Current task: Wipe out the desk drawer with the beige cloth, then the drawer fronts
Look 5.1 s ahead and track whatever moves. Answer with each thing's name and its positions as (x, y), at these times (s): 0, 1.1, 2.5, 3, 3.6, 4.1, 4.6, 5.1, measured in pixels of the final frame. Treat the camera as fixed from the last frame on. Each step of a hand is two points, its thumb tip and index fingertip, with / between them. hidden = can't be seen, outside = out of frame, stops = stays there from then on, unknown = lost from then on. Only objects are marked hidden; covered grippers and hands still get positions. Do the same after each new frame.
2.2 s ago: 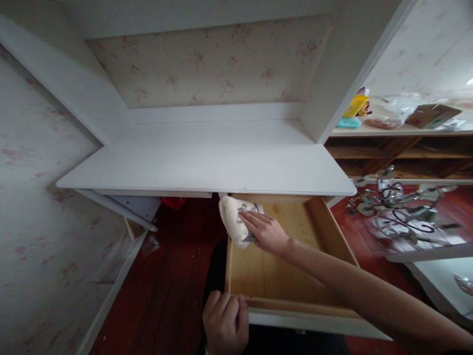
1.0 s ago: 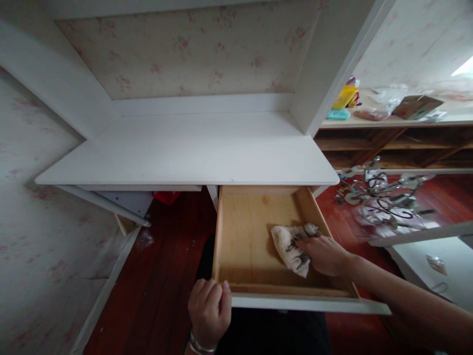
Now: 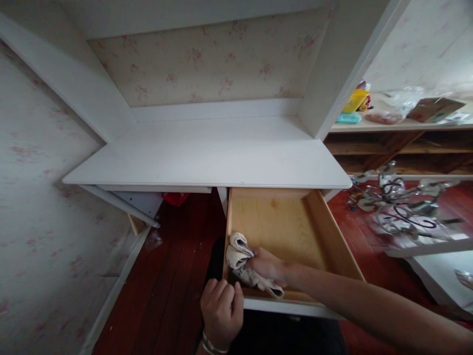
beige patterned cloth: (247, 266) (239, 210) (306, 271) (298, 252) (244, 260) (239, 210) (243, 205) (275, 205)
right hand: (248, 268)/(239, 265) (251, 217)/(236, 208) (328, 279)/(319, 280) (313, 261)/(301, 261) (241, 257)/(234, 254) (238, 208)/(237, 206) (246, 211)/(241, 206) (276, 207)/(271, 204)

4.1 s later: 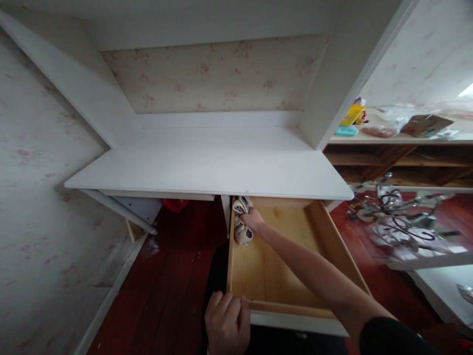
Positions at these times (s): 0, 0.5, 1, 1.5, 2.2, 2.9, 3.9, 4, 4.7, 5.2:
beige patterned cloth: (242, 219) (246, 215) (279, 215) (306, 241) (307, 269) hidden (257, 215) (259, 215) (307, 257) (320, 275)
right hand: (242, 218)/(241, 215) (249, 220)/(244, 215) (279, 217)/(274, 214) (315, 250)/(311, 251) (320, 277)/(309, 276) unknown

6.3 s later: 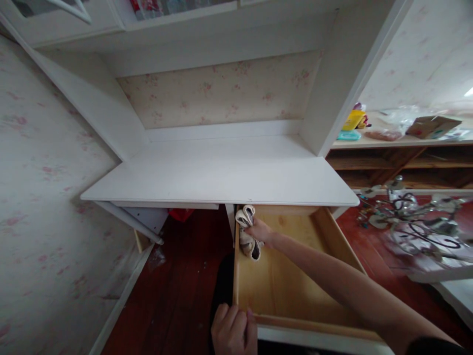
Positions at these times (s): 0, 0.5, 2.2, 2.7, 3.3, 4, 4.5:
beige patterned cloth: (248, 231) (258, 223) hidden (247, 228) (274, 221) (328, 244) (345, 283)
right hand: (245, 233)/(242, 226) (259, 230)/(251, 226) unknown

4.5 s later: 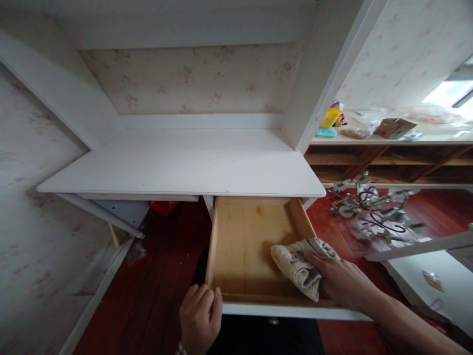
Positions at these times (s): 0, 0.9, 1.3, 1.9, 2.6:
beige patterned cloth: (305, 264) (214, 251) (202, 262) (205, 237) (274, 296)
left hand: (215, 290)/(215, 308) (205, 302)/(211, 307) (196, 303)/(199, 302) (197, 313)/(197, 306) (199, 315)/(197, 304)
right hand: (328, 275)/(304, 259) (229, 271)/(217, 265) (203, 270)/(193, 268) (212, 241)/(197, 232) (303, 307)/(282, 310)

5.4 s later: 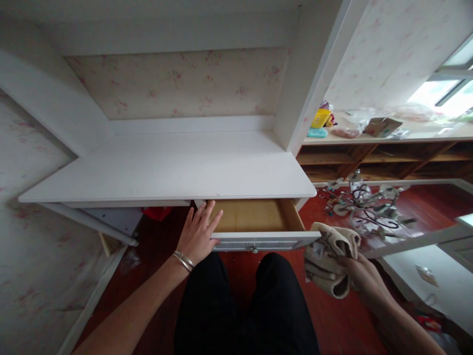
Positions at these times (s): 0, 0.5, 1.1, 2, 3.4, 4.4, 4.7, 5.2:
beige patterned cloth: (330, 258) (289, 252) (275, 229) (276, 211) (283, 210) (239, 219) (281, 213) (220, 209)
white-fronted wooden drawer: (259, 225) (249, 210) (244, 207) stops
left hand: (217, 238)/(222, 212) (219, 201)/(223, 189) (200, 174)/(198, 174) (197, 175)/(197, 174) stops
right hand: (332, 258)/(330, 250) (297, 255)/(289, 240) (278, 225)/(275, 219) (278, 206)/(277, 199) (282, 205)/(281, 197) (242, 214)/(242, 207) (279, 209)/(278, 201) (221, 203)/(220, 196)

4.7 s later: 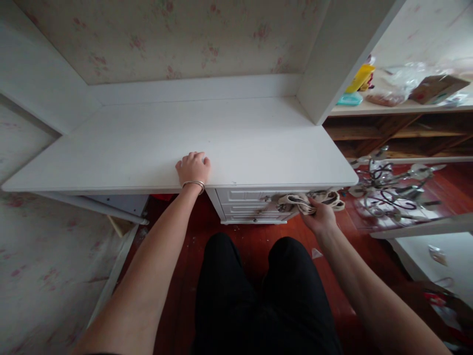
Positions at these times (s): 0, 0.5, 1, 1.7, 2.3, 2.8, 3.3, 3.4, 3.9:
beige patterned cloth: (309, 203) (238, 202) (268, 208) (273, 197) (253, 207) (315, 198) (235, 199) (225, 200) (289, 205)
right hand: (306, 198)/(306, 189) (239, 194)/(237, 185) (266, 204)/(269, 198) (269, 192)/(269, 183) (254, 204)/(254, 198) (310, 192)/(313, 183) (233, 193)/(233, 183) (223, 195)/(224, 186) (285, 200)/(289, 196)

